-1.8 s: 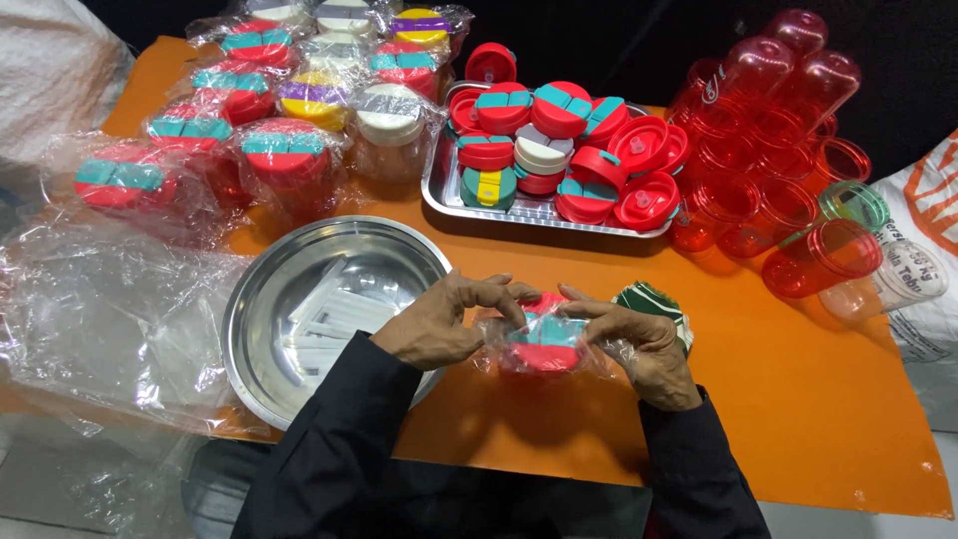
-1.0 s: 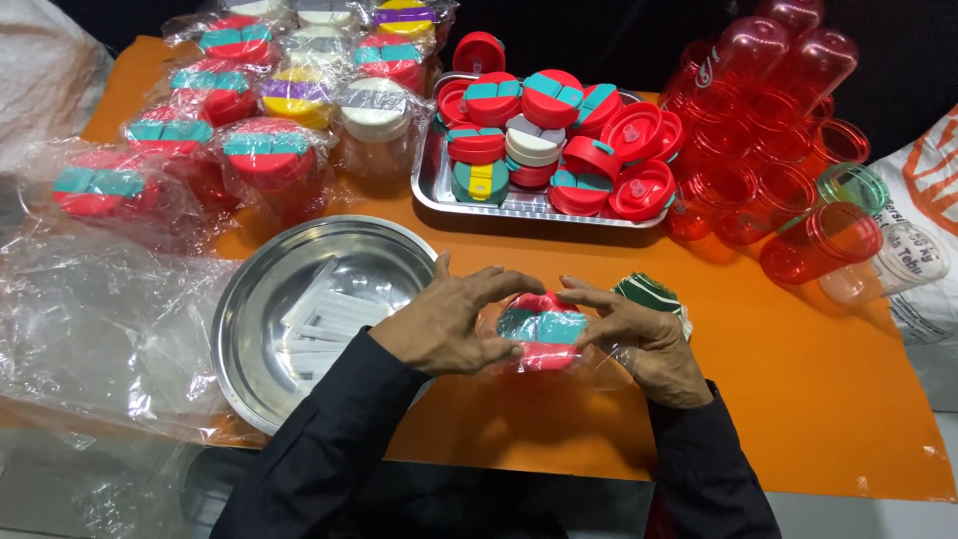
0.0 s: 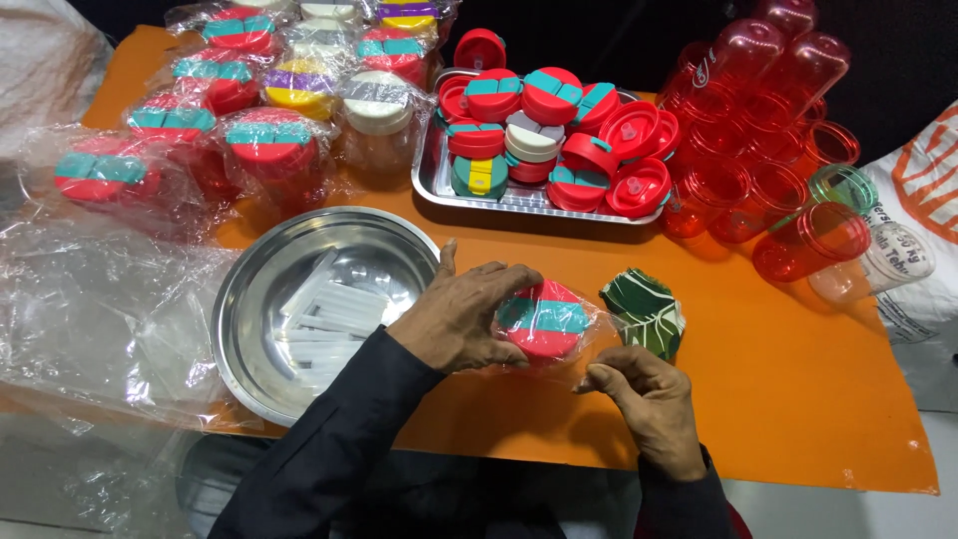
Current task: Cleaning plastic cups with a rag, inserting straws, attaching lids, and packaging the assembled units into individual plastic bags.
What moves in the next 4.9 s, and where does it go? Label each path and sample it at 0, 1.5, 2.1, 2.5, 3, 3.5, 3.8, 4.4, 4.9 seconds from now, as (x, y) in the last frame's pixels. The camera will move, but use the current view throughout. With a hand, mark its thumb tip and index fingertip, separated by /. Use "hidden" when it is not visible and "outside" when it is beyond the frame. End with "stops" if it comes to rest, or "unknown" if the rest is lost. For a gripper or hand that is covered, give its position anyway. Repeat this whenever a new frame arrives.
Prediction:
bagged red cup with red and teal lid: (542, 325) (543, 316) (547, 315) (551, 310) (551, 300) (541, 312) (538, 315) (540, 306) (529, 179)
left hand: (527, 365)/(538, 287) (489, 350)/(500, 266) (501, 321)/(517, 259) (473, 313)/(506, 226) (570, 346)/(517, 268) (552, 268)/(550, 244) (532, 250)/(541, 228) (489, 233)/(510, 221) (334, 127)/(342, 116)
right hand: (590, 371)/(589, 369) (513, 359)/(553, 268) (515, 349)/(576, 274) (505, 329)/(595, 276) (522, 326)/(596, 288) (554, 366)/(591, 318) (523, 365)/(534, 260) (527, 349)/(547, 255) (504, 216)/(543, 128)

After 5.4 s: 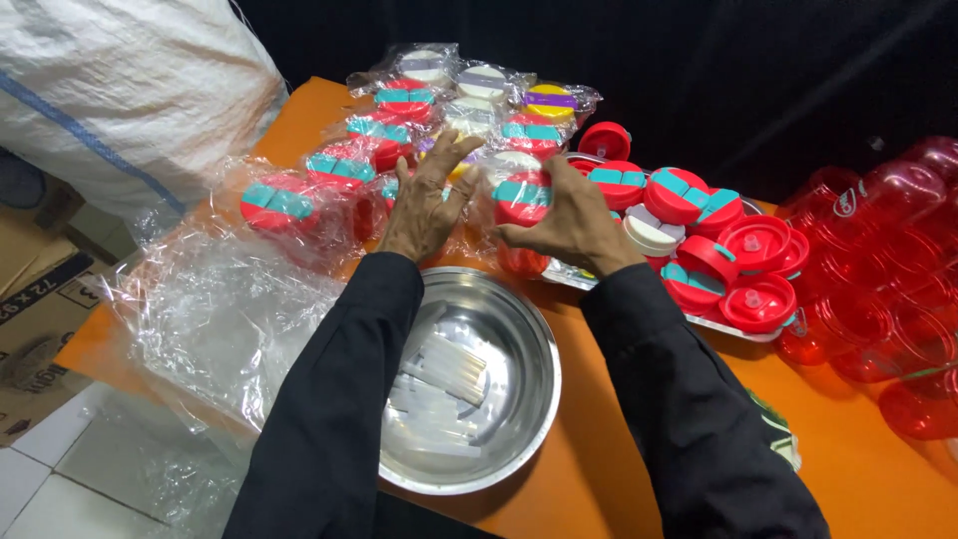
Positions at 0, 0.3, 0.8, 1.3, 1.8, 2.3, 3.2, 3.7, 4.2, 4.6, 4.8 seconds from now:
bagged red cup with red and teal lid: (524, 207) (490, 221) stops
left hand: (479, 169)/(483, 142) (471, 201)/(476, 196) (470, 214)/(474, 207) (478, 214)/(468, 203) (483, 234)/(467, 201) (481, 239)/(468, 200) (482, 236)/(469, 198) (483, 236)/(470, 198) (482, 236)/(468, 199) (479, 228)/(462, 186) (479, 220)/(462, 185)
right hand: (497, 234)/(538, 176) (467, 251)/(502, 199) (470, 260)/(503, 199) (478, 260)/(505, 205) (476, 261)/(512, 205) (479, 261)/(510, 210) (477, 263)/(510, 211) (475, 261)/(510, 211) (477, 260)/(510, 214) (470, 271)/(508, 205) (476, 280)/(515, 200)

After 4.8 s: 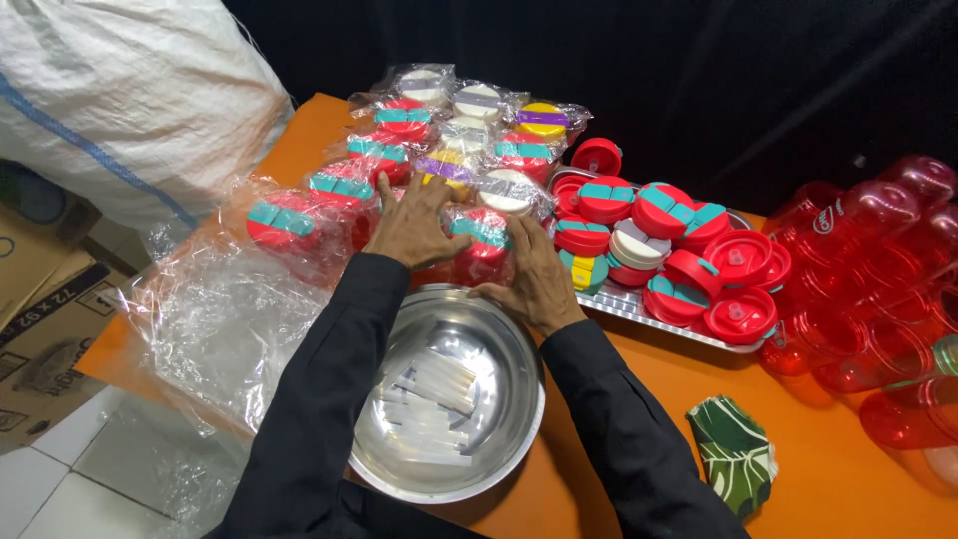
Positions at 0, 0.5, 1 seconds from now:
left hand: (471, 235)/(456, 201) (448, 242)/(449, 209) (469, 272)/(475, 221)
right hand: (469, 292)/(506, 217) (476, 274)/(493, 223) (497, 294)/(530, 223)

